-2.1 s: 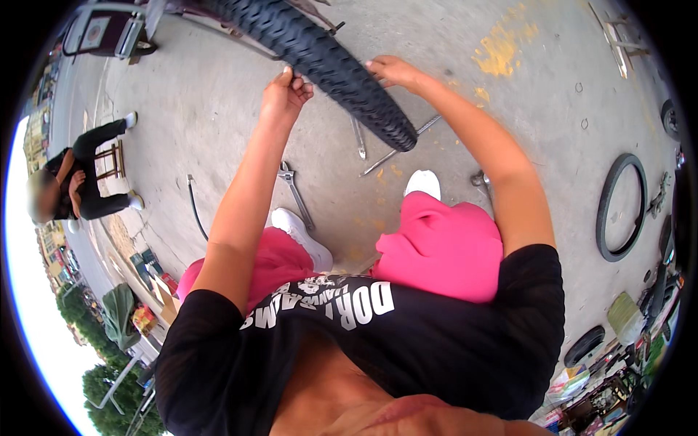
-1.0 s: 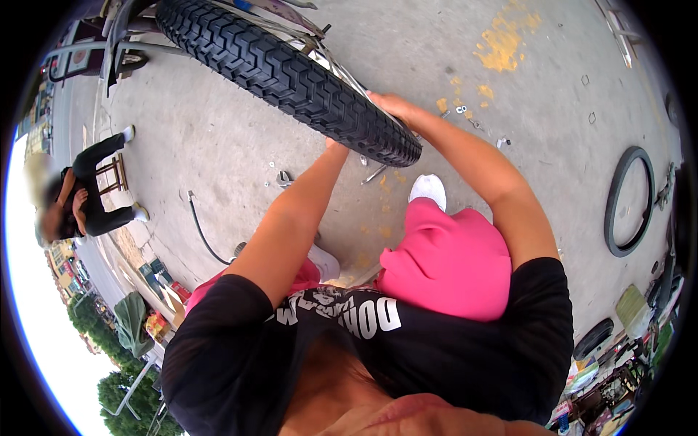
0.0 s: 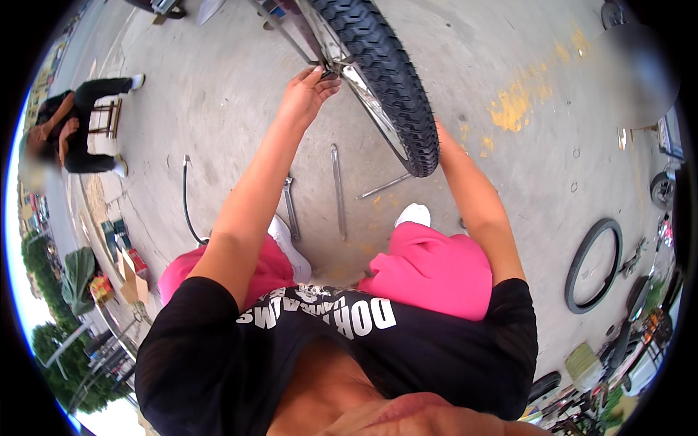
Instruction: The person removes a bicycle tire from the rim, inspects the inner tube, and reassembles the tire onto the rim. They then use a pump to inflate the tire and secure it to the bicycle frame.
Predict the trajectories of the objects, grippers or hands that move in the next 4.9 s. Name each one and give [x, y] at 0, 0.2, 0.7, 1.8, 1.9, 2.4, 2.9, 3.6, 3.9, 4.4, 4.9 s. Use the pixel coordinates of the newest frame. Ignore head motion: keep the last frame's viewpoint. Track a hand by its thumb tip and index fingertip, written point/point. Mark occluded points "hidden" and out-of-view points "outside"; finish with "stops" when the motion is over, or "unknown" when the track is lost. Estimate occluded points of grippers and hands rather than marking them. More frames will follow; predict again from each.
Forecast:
spoked bicycle wheel with black treaded tire: [382, 78] [378, 80] [358, 83] [314, 98] [326, 95] [356, 92] [390, 72] [398, 66] [398, 67] [388, 70] [384, 70]
left hand: [315, 66]/[325, 67] [317, 72]/[322, 77] [319, 68]/[332, 69] [311, 74]/[324, 65] [314, 74]/[326, 69] [318, 76]/[332, 72] [326, 73]/[340, 70] [333, 70]/[340, 85] [333, 68]/[341, 83] [331, 67]/[334, 81] [326, 66]/[334, 76]
right hand: [386, 93]/[391, 98] [394, 43]/[381, 53] [382, 44]/[375, 52] [376, 65]/[372, 71] [376, 62]/[379, 64] [367, 46]/[375, 39] [388, 61]/[384, 56] [386, 53]/[382, 47] [388, 53]/[383, 45] [383, 59]/[381, 51] [386, 57]/[382, 50]

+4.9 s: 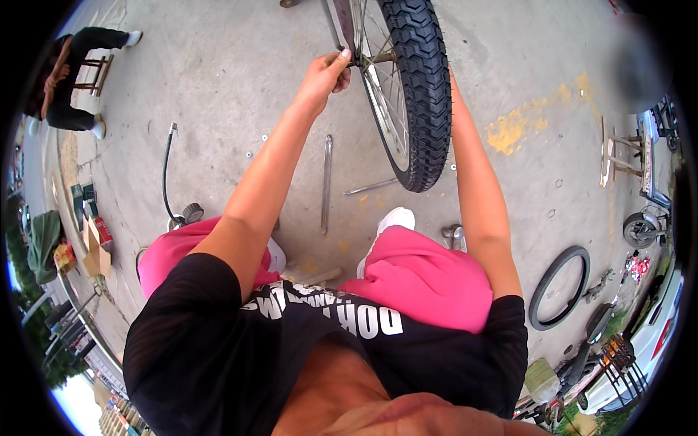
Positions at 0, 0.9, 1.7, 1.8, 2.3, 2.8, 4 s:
spoked bicycle wheel with black treaded tire: [406, 74] [403, 82] [340, 65] [331, 64] [337, 72] [348, 75] [370, 77]
left hand: [349, 56]/[353, 67] [353, 59]/[351, 53] [324, 60]/[325, 55] [324, 59]/[321, 60] [336, 56]/[336, 66] [331, 61]/[334, 52] [348, 61]/[349, 52]
right hand: [413, 62]/[409, 54] [409, 59]/[406, 53] [399, 51]/[392, 48] [398, 53]/[392, 50] [400, 60]/[395, 58] [408, 60]/[403, 55] [417, 57]/[411, 55]

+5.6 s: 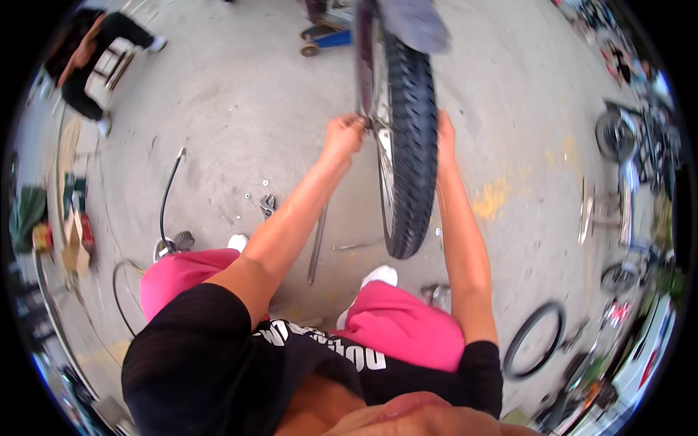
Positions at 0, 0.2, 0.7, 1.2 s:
spoked bicycle wheel with black treaded tire: [406, 133] [407, 133] [390, 140] [311, 146]
left hand: [363, 118]/[367, 125] [361, 123]/[364, 129] [344, 122]/[348, 128] [305, 134]/[307, 140]
right hand: [427, 120]/[425, 115] [423, 123]/[418, 117] [408, 123]/[404, 117] [379, 130]/[372, 124]

